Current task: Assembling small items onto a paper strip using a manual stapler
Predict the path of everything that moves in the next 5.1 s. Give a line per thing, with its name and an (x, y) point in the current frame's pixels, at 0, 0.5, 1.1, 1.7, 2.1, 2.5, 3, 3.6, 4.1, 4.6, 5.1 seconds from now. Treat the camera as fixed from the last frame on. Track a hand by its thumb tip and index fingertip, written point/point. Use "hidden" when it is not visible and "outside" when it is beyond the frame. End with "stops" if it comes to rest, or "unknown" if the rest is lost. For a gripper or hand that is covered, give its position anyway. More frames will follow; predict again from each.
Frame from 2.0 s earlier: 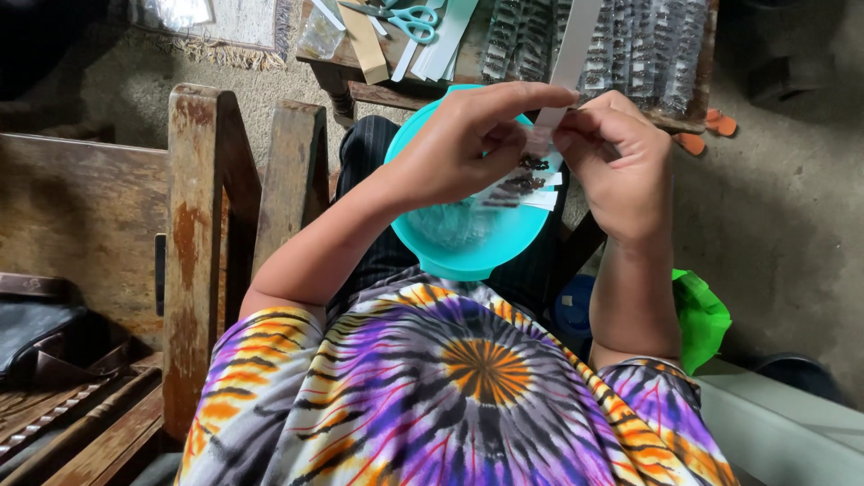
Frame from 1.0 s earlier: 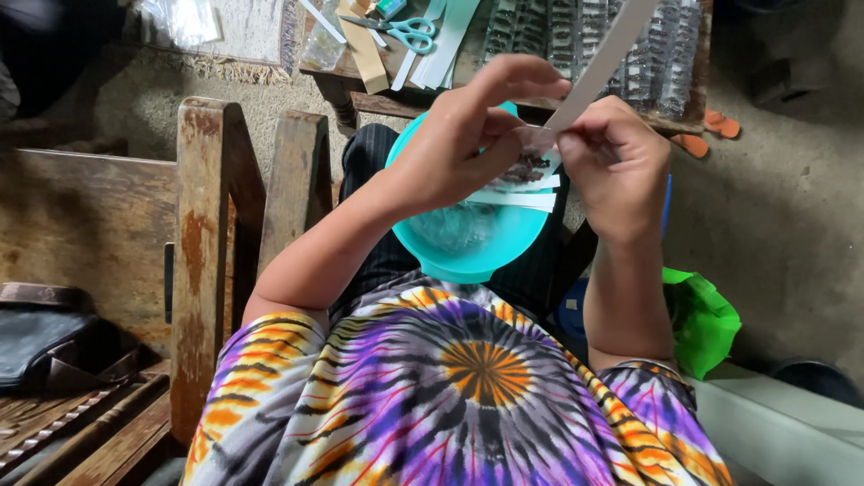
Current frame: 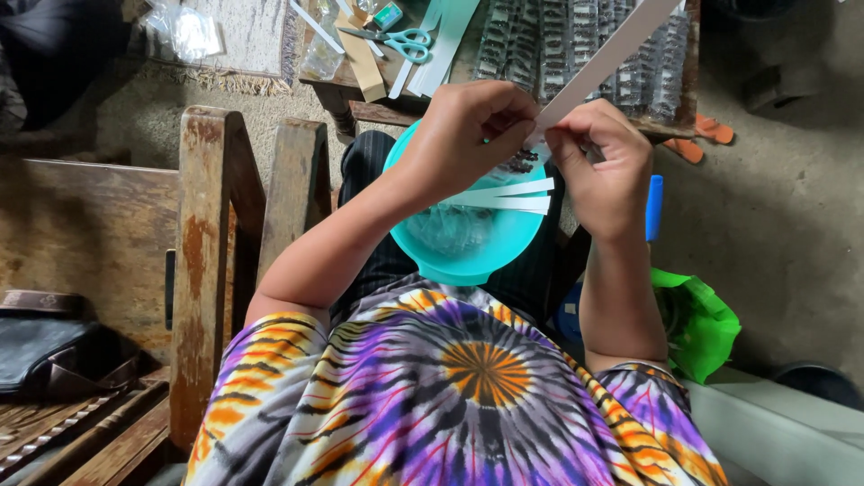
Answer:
paper strip with stapled packets: (551, 115) (530, 101) (515, 80) (538, 83) (568, 82) (590, 87) (596, 131) (541, 76) (487, 62) (468, 43) (498, 108)
blue stapler: (653, 208) (653, 204) (653, 201) (581, 131) (550, 140) (545, 142) (550, 142) (520, 141) (641, 167) (639, 205) (635, 216)
left hand: (527, 127)/(532, 125) (511, 107)/(514, 109) (495, 100)/(495, 99) (510, 115)/(512, 109) (515, 119)/(519, 116) (522, 127)/(525, 120) (539, 166)/(542, 111) (516, 152)/(510, 119) (490, 118)/(490, 94) (455, 92)/(463, 61) (464, 116)/(483, 104)
right hand: (550, 126)/(554, 135) (631, 122)/(646, 98) (640, 201)/(659, 206) (562, 161)/(584, 97) (521, 170)/(555, 110) (513, 163)/(541, 112) (522, 162)/(545, 123) (493, 147)/(514, 133) (625, 164)/(653, 153) (628, 199)/(675, 188) (551, 178)/(559, 166)

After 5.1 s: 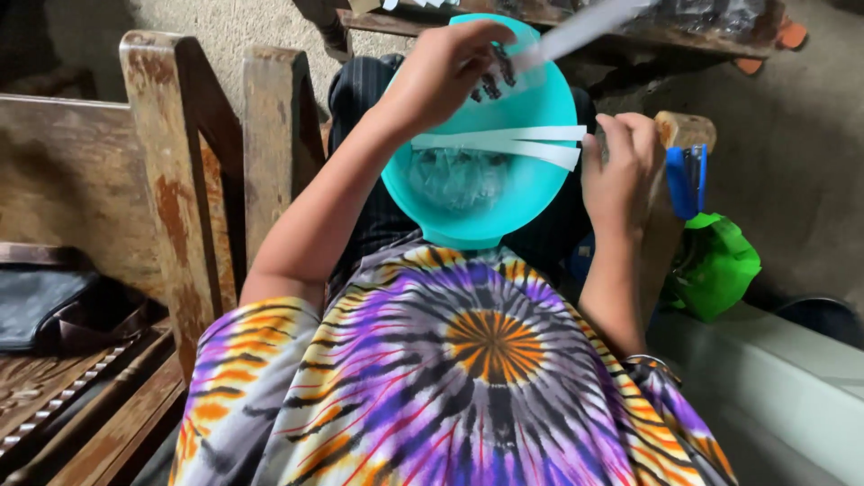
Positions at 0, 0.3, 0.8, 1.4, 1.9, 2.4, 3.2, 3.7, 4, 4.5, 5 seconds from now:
paper strip with stapled packets: (529, 57) (530, 103) (530, 63) (470, 49) (444, 66) stops
left hand: (481, 57)/(508, 41) (489, 90)/(509, 91) (509, 74)/(515, 67) (484, 91)/(459, 18) (476, 158)/(495, 119) (434, 446)/(509, 436) (453, 437)/(528, 448) (447, 148)/(452, 153) (455, 157)/(457, 168) stops
right hand: (587, 135)/(598, 120) (591, 145)/(604, 127) (573, 146)/(598, 117) (491, 109)/(477, 104) (466, 106)/(474, 105) (464, 189)/(463, 161) (470, 173)/(473, 169) (467, 171)/(471, 170) (475, 169)/(482, 175) stops

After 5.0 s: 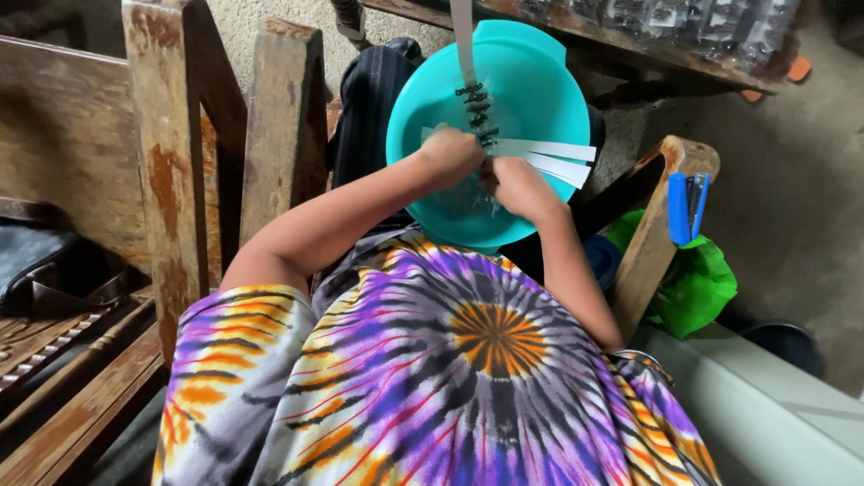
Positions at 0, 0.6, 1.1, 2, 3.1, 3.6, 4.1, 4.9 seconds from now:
small clear packet of dark bits: hidden hidden (529, 166) (533, 152) (565, 158) (563, 166) (566, 162) (568, 178)
left hand: (463, 159)/(463, 167) (460, 140)/(458, 148) (501, 163)/(502, 160) (519, 156)/(524, 115) (546, 158)/(544, 110) (549, 163)/(545, 116) (555, 167)/(553, 104) (559, 167)/(554, 172)
right hand: (493, 180)/(490, 186) (476, 193)/(482, 182) (505, 166)/(509, 157) (523, 160)/(527, 166) (592, 180)/(727, 156) (582, 168)/(610, 127) (573, 163)/(565, 164) (596, 158)/(606, 167)

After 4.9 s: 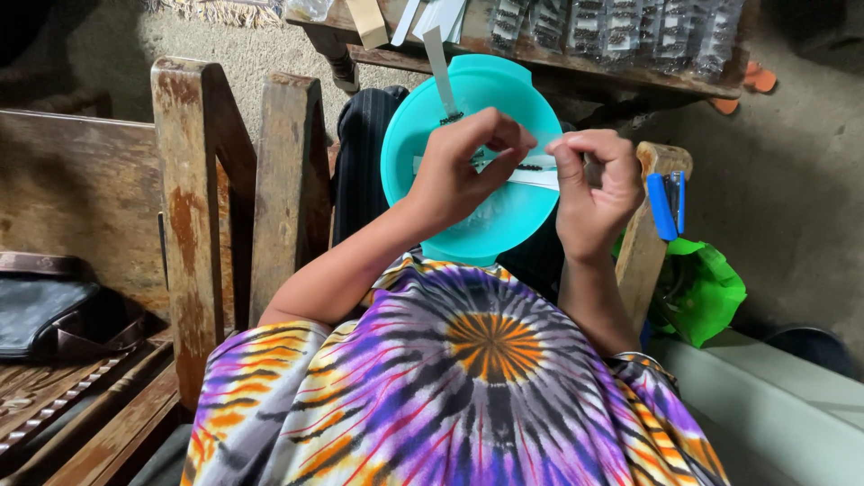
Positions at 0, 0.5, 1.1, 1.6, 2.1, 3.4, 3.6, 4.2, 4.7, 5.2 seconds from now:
paper strip with stapled packets: (448, 105) (448, 105) (448, 105) (448, 105) (448, 105) (448, 105) (448, 105) (448, 105) (483, 91) (569, 136)
small clear packet of dark bits: (535, 159) (532, 152) (529, 167) (535, 156) (534, 163) (515, 182) (509, 183) (548, 166) (548, 148) (533, 145)
left hand: (526, 150)/(521, 153) (514, 139)/(525, 133) (523, 141)/(529, 141) (525, 152)/(531, 138) (530, 151)/(536, 146) (517, 167)/(513, 169) (508, 167)/(504, 172) (442, 118)/(443, 103) (478, 84)/(496, 79) (550, 97)/(577, 90)
right hand: (556, 138)/(567, 146) (551, 143)/(558, 137) (556, 143)/(558, 155) (545, 153)/(560, 141) (550, 153)/(549, 155) (515, 171)/(524, 171) (513, 169)/(518, 171) (567, 155)/(566, 158) (565, 140)/(564, 142) (544, 129)/(546, 135)

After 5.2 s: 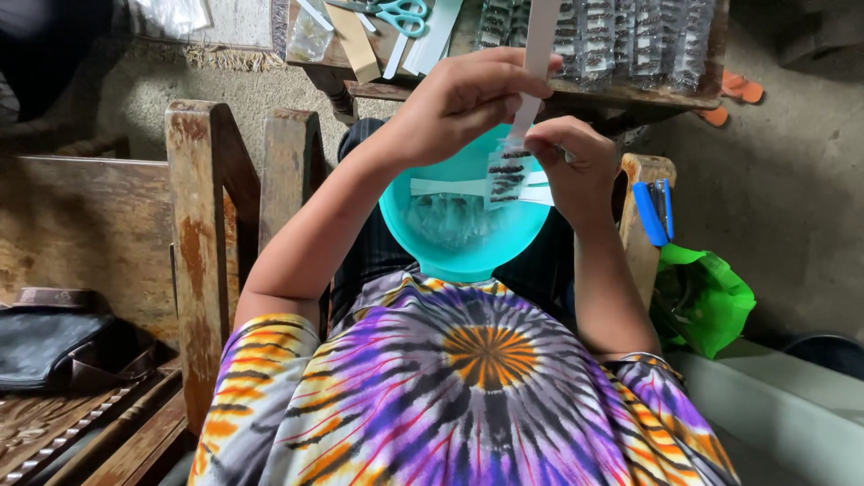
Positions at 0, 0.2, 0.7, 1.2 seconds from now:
small clear packet of dark bits: (517, 153) (514, 157) (493, 163) (509, 158)
left hand: (522, 103)/(547, 96) (520, 118)/(550, 106) (513, 73)/(550, 33) (502, 127)/(526, 118)
right hand: (526, 137)/(529, 142) (526, 139)/(526, 138) (502, 155)/(505, 160) (528, 141)/(528, 146)

